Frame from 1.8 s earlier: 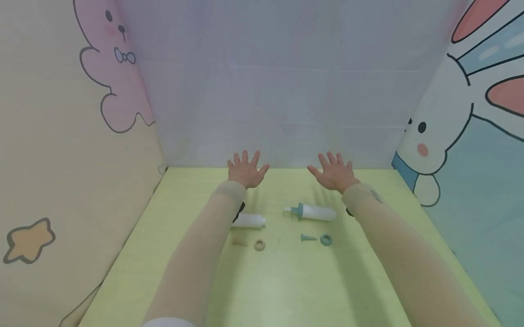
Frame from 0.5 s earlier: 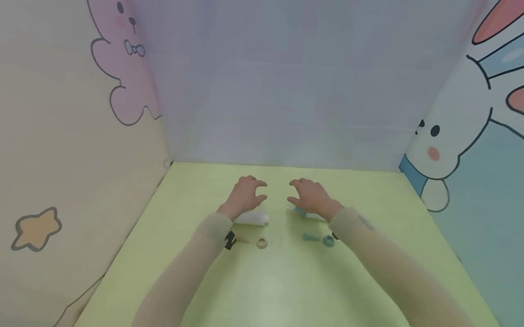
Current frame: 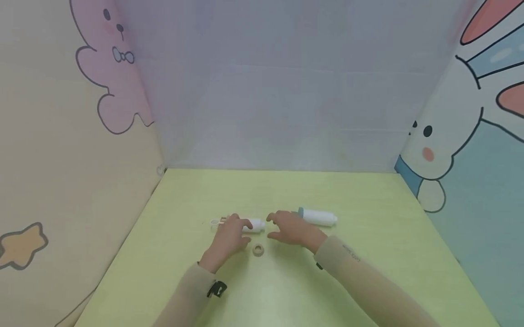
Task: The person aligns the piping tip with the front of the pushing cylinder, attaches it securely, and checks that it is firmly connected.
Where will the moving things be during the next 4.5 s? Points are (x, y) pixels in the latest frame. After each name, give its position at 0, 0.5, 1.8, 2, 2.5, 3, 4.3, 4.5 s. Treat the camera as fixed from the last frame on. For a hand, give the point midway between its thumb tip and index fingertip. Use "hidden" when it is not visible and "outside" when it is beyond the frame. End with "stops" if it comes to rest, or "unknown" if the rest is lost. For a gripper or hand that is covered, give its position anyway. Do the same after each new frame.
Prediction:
beige piping tip: (238, 247) (238, 247) (236, 249) (237, 248) (243, 245) (254, 237) (269, 231) (270, 231)
beige coupler ring: (258, 250) (258, 250) (258, 247) (259, 247) (263, 243) (266, 236) (274, 230) (272, 230)
left hand: (248, 234) (232, 248) (231, 250) (232, 248) (237, 245) (249, 238) (265, 231) (266, 230)
right hand: (266, 229) (253, 248) (255, 250) (256, 249) (260, 242) (264, 235) (270, 230) (269, 230)

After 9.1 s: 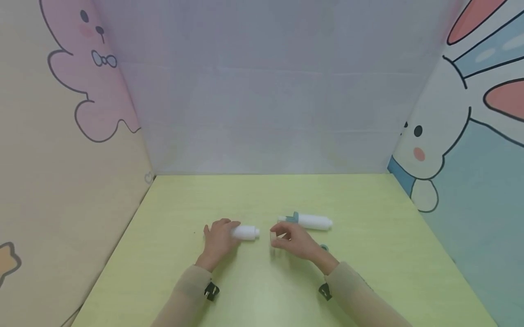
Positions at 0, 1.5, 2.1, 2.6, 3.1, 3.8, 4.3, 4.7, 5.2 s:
white piping cylinder with beige collar: (237, 233) (245, 232) (248, 231) (252, 231) (253, 232) (256, 232) stops
beige piping tip: (280, 237) (285, 231) (286, 231) stops
beige coupler ring: (273, 238) (278, 231) stops
left hand: (238, 233) (246, 232) (251, 232) (254, 233) (255, 233) (259, 233) stops
right hand: (269, 237) (276, 230) (276, 232) (276, 231) (275, 232) (277, 233) (278, 231) stops

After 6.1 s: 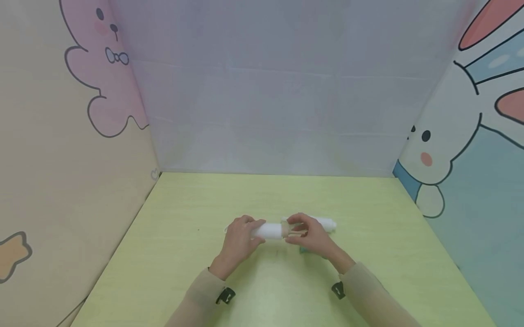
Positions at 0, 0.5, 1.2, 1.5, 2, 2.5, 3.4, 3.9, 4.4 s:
white piping cylinder with beige collar: (262, 231) (262, 231) (262, 229) (262, 228) (262, 229) (262, 229) (261, 228) (260, 227) (251, 226)
beige piping tip: (295, 233) (295, 233) (294, 230) (295, 230) (295, 230) (296, 230) (294, 229) (292, 229) (283, 227)
beige coupler ring: (285, 231) (285, 231) (285, 230) (285, 229) (285, 229) (285, 229) (284, 229) (282, 228) (274, 226)
left hand: (263, 231) (264, 231) (264, 230) (263, 229) (264, 229) (264, 230) (263, 228) (261, 228) (254, 227)
right hand: (285, 230) (284, 233) (285, 227) (284, 230) (283, 228) (284, 226) (281, 228) (279, 229) (271, 227)

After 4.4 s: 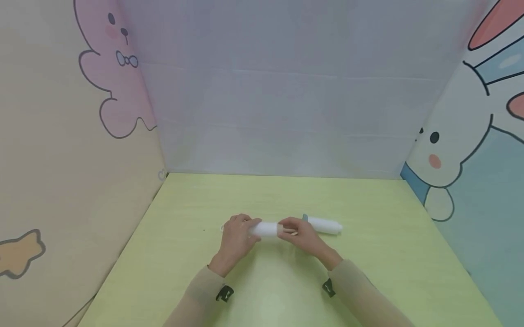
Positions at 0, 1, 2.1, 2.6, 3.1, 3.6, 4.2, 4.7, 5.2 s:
white piping cylinder with beige collar: (257, 229) (244, 231) (242, 230) stops
beige piping tip: (289, 231) (272, 232) stops
beige coupler ring: (280, 230) (264, 231) stops
left hand: (259, 230) (244, 230) (241, 227) (241, 227) (242, 225) (257, 228) (288, 239) (300, 244) (306, 248)
right hand: (277, 230) (261, 231) (259, 231) (259, 231) (261, 229) (277, 225) (305, 236) (322, 248) (328, 254)

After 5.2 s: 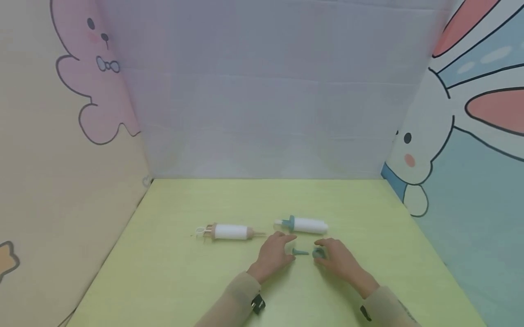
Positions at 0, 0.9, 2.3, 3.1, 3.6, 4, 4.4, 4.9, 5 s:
teal piping tip: (300, 253) (300, 252) (287, 244) (286, 244) (287, 244) (289, 243) (291, 244) stops
teal coupler ring: (319, 253) (318, 253) (312, 247) (298, 244) (293, 244) stops
left hand: (293, 248) (295, 253) (281, 244) (280, 244) (282, 243) (284, 243) stops
right hand: (314, 252) (314, 254) (310, 248) (295, 245) (289, 245) stops

